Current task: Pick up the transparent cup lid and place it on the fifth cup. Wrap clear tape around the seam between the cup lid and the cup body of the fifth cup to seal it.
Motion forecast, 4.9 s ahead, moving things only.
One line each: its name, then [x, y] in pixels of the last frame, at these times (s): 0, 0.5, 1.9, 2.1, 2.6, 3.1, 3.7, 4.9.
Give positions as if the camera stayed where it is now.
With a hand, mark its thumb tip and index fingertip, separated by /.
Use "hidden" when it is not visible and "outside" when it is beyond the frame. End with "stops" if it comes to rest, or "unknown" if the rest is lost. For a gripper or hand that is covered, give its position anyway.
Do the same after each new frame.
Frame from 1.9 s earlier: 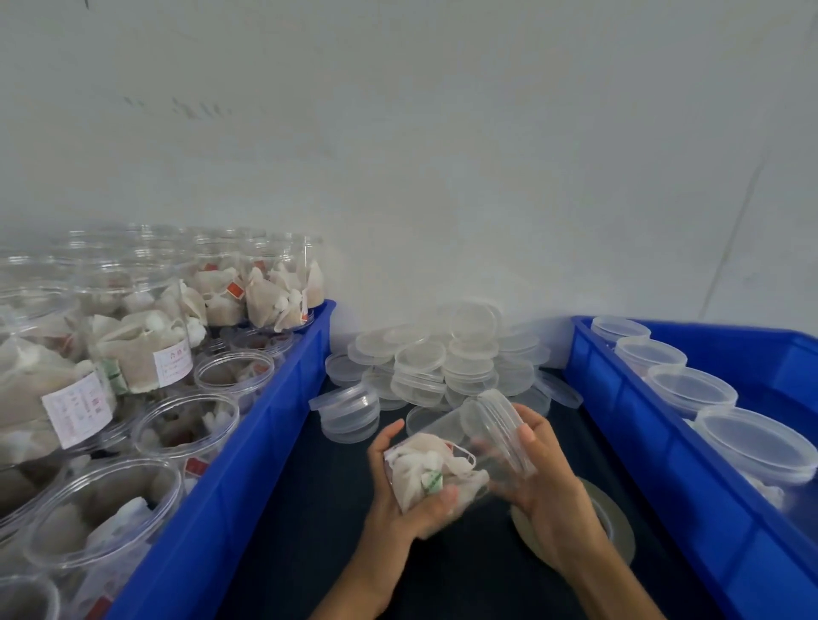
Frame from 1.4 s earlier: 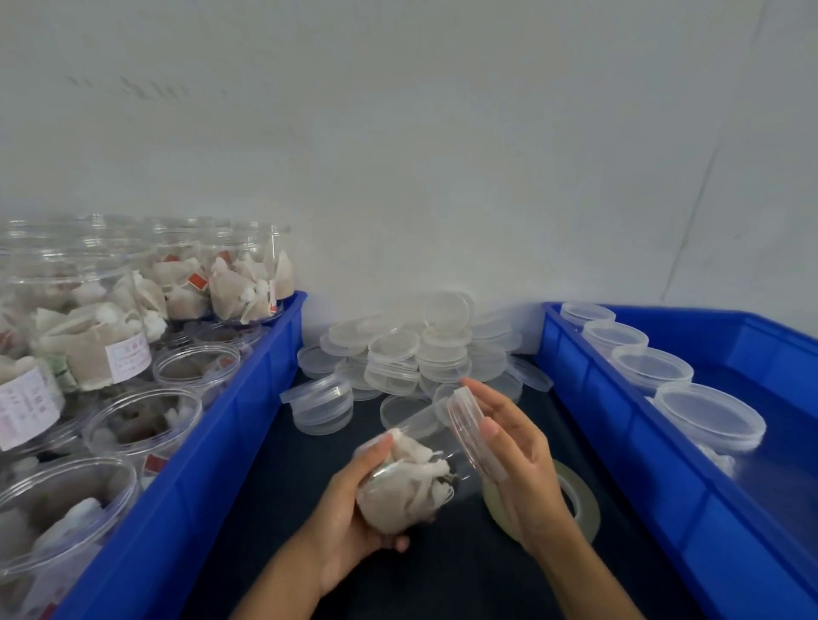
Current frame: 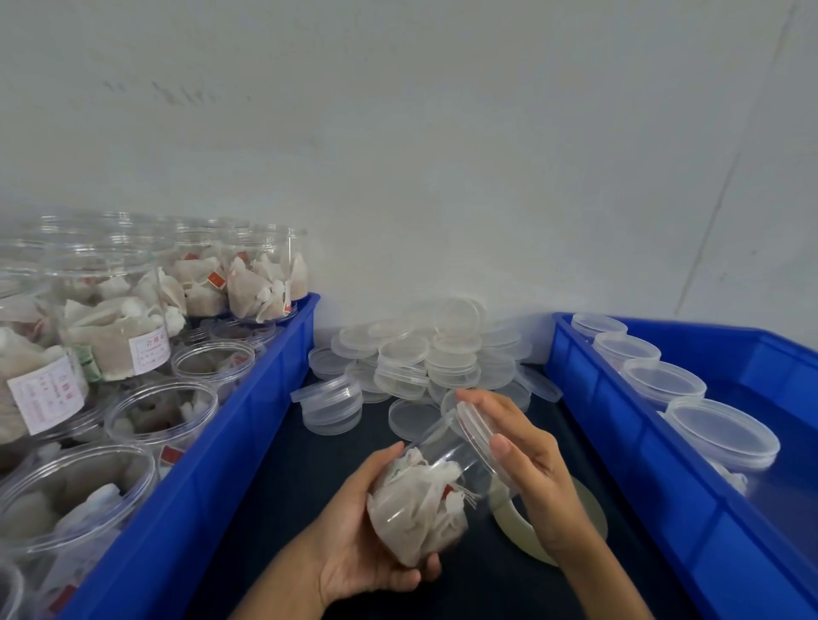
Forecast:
clear plastic cup with tea bags: [432, 492] [427, 473] [446, 467] [444, 462] [452, 468] [402, 474] [402, 477] [410, 481]
transparent cup lid: [486, 446] [479, 430] [493, 409] [493, 406] [479, 416] [402, 416] stops
roll of clear tape: [550, 516] [550, 516] [550, 516] [550, 516] [550, 516] [550, 515] [520, 470] [474, 418]
left hand: [411, 446]/[464, 501] [406, 436]/[446, 464] [410, 432]/[456, 454] [408, 432]/[448, 444] [485, 548]/[442, 409] [431, 491]/[377, 413] [433, 473]/[367, 399] [410, 429]/[411, 436]
right hand: [481, 437]/[451, 399] [466, 417]/[451, 387] [468, 427]/[488, 369] [485, 426]/[473, 378] [438, 450]/[482, 368] [498, 501]/[515, 468] [493, 467]/[509, 480] [435, 463]/[441, 439]

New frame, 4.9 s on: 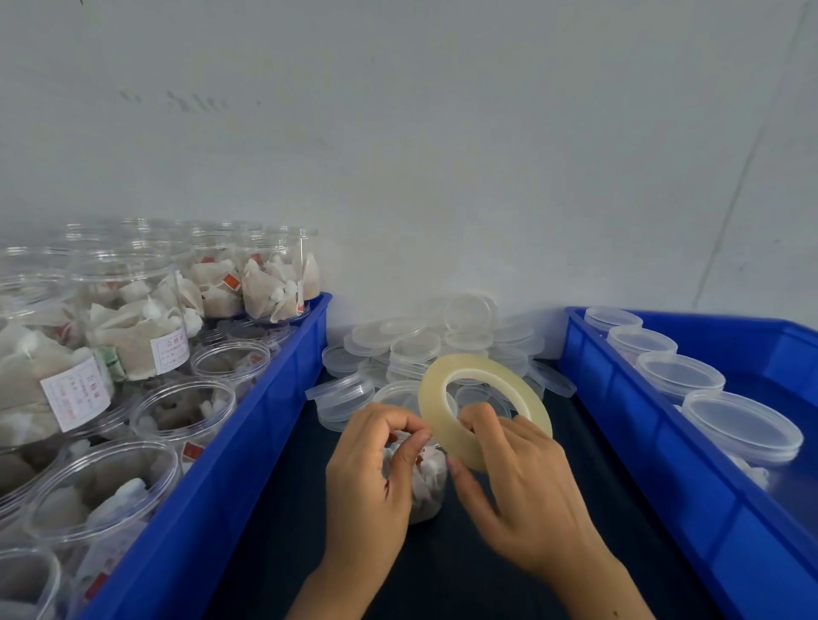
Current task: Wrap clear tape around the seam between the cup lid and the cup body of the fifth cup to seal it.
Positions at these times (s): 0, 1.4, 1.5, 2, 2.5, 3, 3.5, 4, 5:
clear plastic cup with tea bags: [419, 473] [419, 473] [419, 473] [419, 473] [419, 473] [419, 473] [415, 478] [430, 492] [427, 495]
transparent cup lid: [403, 398] [403, 398] [403, 398] [403, 398] [403, 398] [403, 398] [408, 410] [423, 417] [422, 418]
roll of clear tape: [484, 412] [506, 479] [502, 473] [514, 413] [499, 409] [507, 401] [503, 406] [486, 436] [485, 424]
left hand: [422, 424]/[423, 430] [454, 459]/[444, 463] [451, 456]/[440, 456] [451, 446]/[439, 452] [425, 440]/[424, 423] [426, 425]/[387, 382] [446, 469]/[392, 381] [451, 457]/[431, 401] [418, 426]/[422, 437]
right hand: [446, 457]/[453, 434] [488, 509]/[474, 505] [487, 489]/[487, 511] [493, 430]/[507, 458] [477, 433]/[485, 457] [488, 426]/[492, 448] [487, 433]/[500, 456] [480, 425]/[477, 450] [478, 431]/[492, 458]

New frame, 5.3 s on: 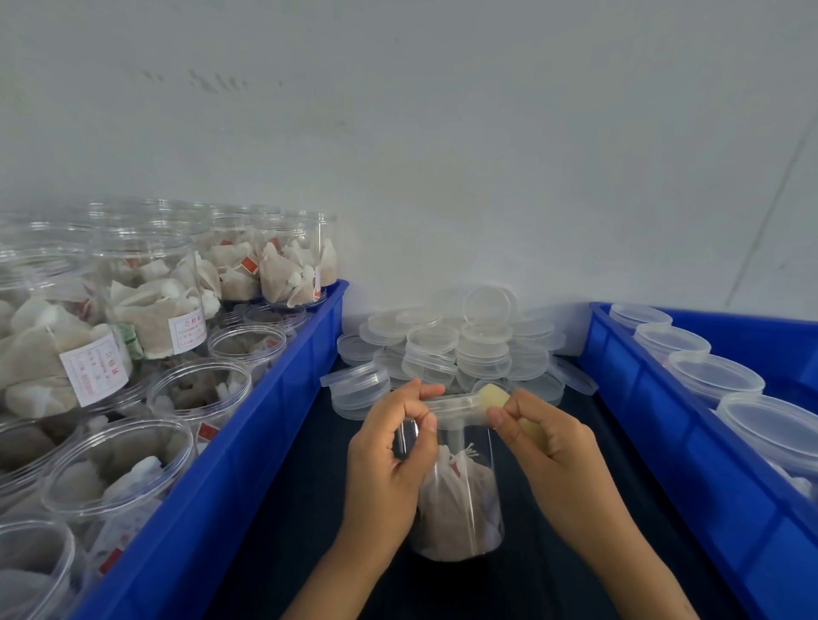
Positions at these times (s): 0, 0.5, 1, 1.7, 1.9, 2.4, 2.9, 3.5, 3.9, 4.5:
clear plastic cup with tea bags: [454, 488] [458, 492] [454, 488] [443, 500] [440, 499] [443, 500] [444, 494] [442, 489] [433, 492] [424, 498]
transparent cup lid: [449, 409] [452, 409] [450, 408] [443, 416] [442, 414] [447, 416] [444, 414] [437, 409] [432, 411] [431, 417]
roll of clear tape: [515, 418] [517, 416] [518, 416] [544, 408] [519, 405] hidden hidden hidden hidden [503, 438]
left hand: [434, 417]/[436, 433] [441, 419]/[438, 434] [411, 407]/[430, 407] [468, 435]/[424, 399] [462, 437]/[420, 398] [466, 445]/[418, 394] [464, 438]/[448, 406] [485, 434]/[439, 397] [474, 433]/[424, 391] [465, 446]/[428, 403]
right hand: [494, 415]/[499, 443] [485, 409]/[498, 442] [488, 411]/[506, 448] [493, 418]/[492, 433] [495, 419]/[494, 441] [480, 428]/[493, 453] [486, 425]/[478, 443] [474, 430]/[462, 435] [472, 436]/[462, 448] [480, 430]/[477, 417]

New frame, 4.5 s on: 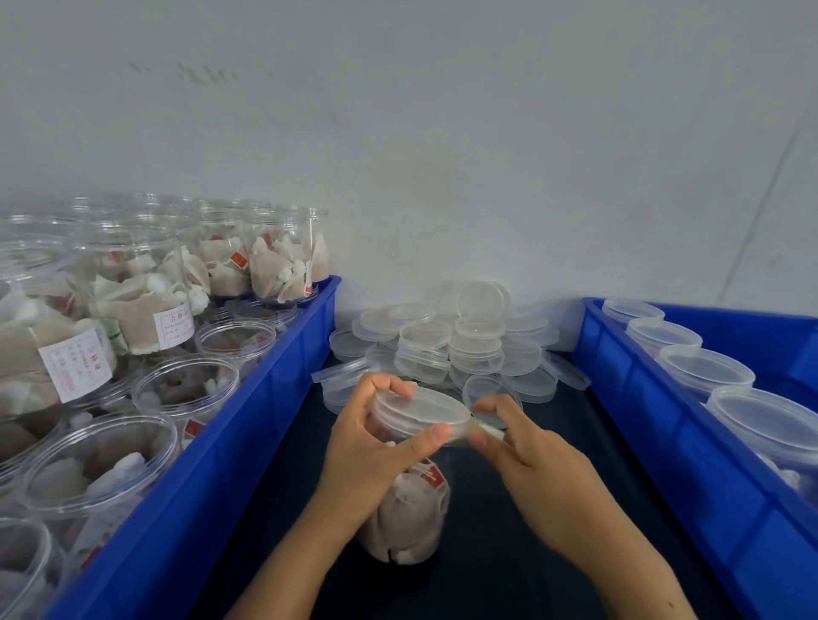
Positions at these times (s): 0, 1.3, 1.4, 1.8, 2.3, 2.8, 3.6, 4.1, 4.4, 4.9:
clear plastic cup with tea bags: [409, 492] [415, 481] [410, 481] [404, 483] [396, 482] [396, 490] [404, 483] [405, 482] [402, 482] [390, 480]
roll of clear tape: [493, 432] [483, 427] [479, 424] [499, 428] [501, 443] [483, 443] [472, 433] [474, 430] [480, 431] [483, 418]
left hand: [454, 440]/[417, 397] [459, 422]/[417, 374] [456, 425]/[412, 376] [448, 419]/[405, 382] [440, 415]/[399, 383] [411, 416]/[410, 397] [456, 429]/[411, 378] [459, 434]/[404, 377] [453, 433]/[405, 378] [437, 427]/[401, 383]
right hand: [470, 424]/[467, 412] [444, 421]/[424, 389] [444, 421]/[422, 389] [473, 423]/[476, 415] [493, 423]/[494, 434] [466, 434]/[445, 390] [469, 421]/[441, 371] [467, 420]/[452, 364] [468, 421]/[479, 448] [464, 414]/[491, 454]

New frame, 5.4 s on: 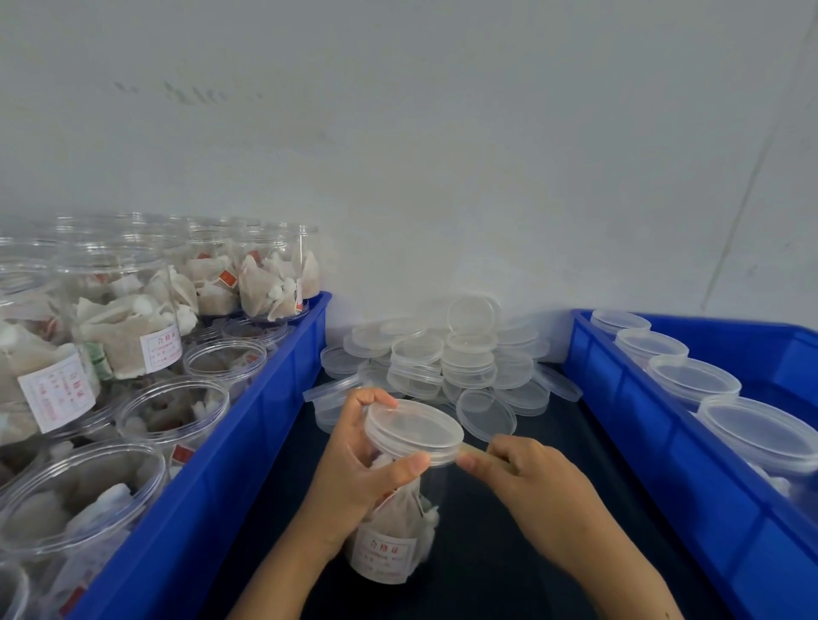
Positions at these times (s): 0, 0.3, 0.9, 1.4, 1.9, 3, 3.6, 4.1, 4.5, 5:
transparent cup lid: [414, 427] [410, 425] [412, 426] [413, 425] [419, 418] [401, 424] [398, 428] [393, 426] [397, 426] [407, 419]
roll of clear tape: [486, 459] [487, 462] [484, 467] [482, 446] [481, 449] [495, 450] [479, 454] [463, 469] [463, 457] [466, 469]
left hand: [431, 466]/[399, 407] [430, 466]/[387, 391] [436, 477]/[388, 399] [425, 466]/[382, 407] [404, 420]/[399, 370] [439, 456]/[388, 407] [414, 453]/[387, 411] [408, 458]/[370, 389] [411, 463]/[372, 398] [441, 445]/[410, 380]
right hand: [455, 442]/[495, 482] [455, 441]/[486, 479] [463, 441]/[481, 461] [467, 432]/[464, 385] [457, 434]/[454, 378] [475, 440]/[515, 475] [447, 442]/[481, 466] [452, 442]/[438, 378] [448, 440]/[433, 380] [434, 449]/[419, 398]

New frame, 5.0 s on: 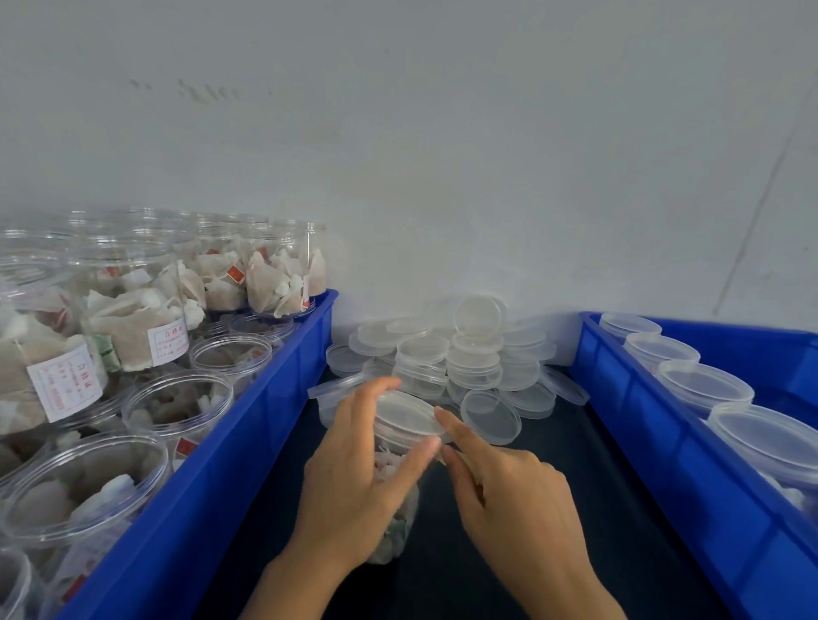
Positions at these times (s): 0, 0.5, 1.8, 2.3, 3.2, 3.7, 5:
clear plastic cup with tea bags: [394, 493] [383, 493] [395, 515] [395, 509] [402, 493] [391, 498] [398, 503]
roll of clear tape: [468, 470] [452, 465] [478, 460] [478, 479] [469, 455] [475, 460] [478, 454]
left hand: [443, 445]/[413, 379] [440, 445]/[383, 394] [423, 471]/[393, 402] [433, 480]/[391, 399] [455, 452]/[406, 399] [444, 457]/[394, 403] [410, 441]/[403, 390]
right hand: [437, 449]/[422, 397] [439, 451]/[459, 514] [447, 447]/[455, 414] [452, 452]/[449, 393] [447, 438]/[438, 379] [451, 443]/[449, 437] [443, 446]/[485, 493]

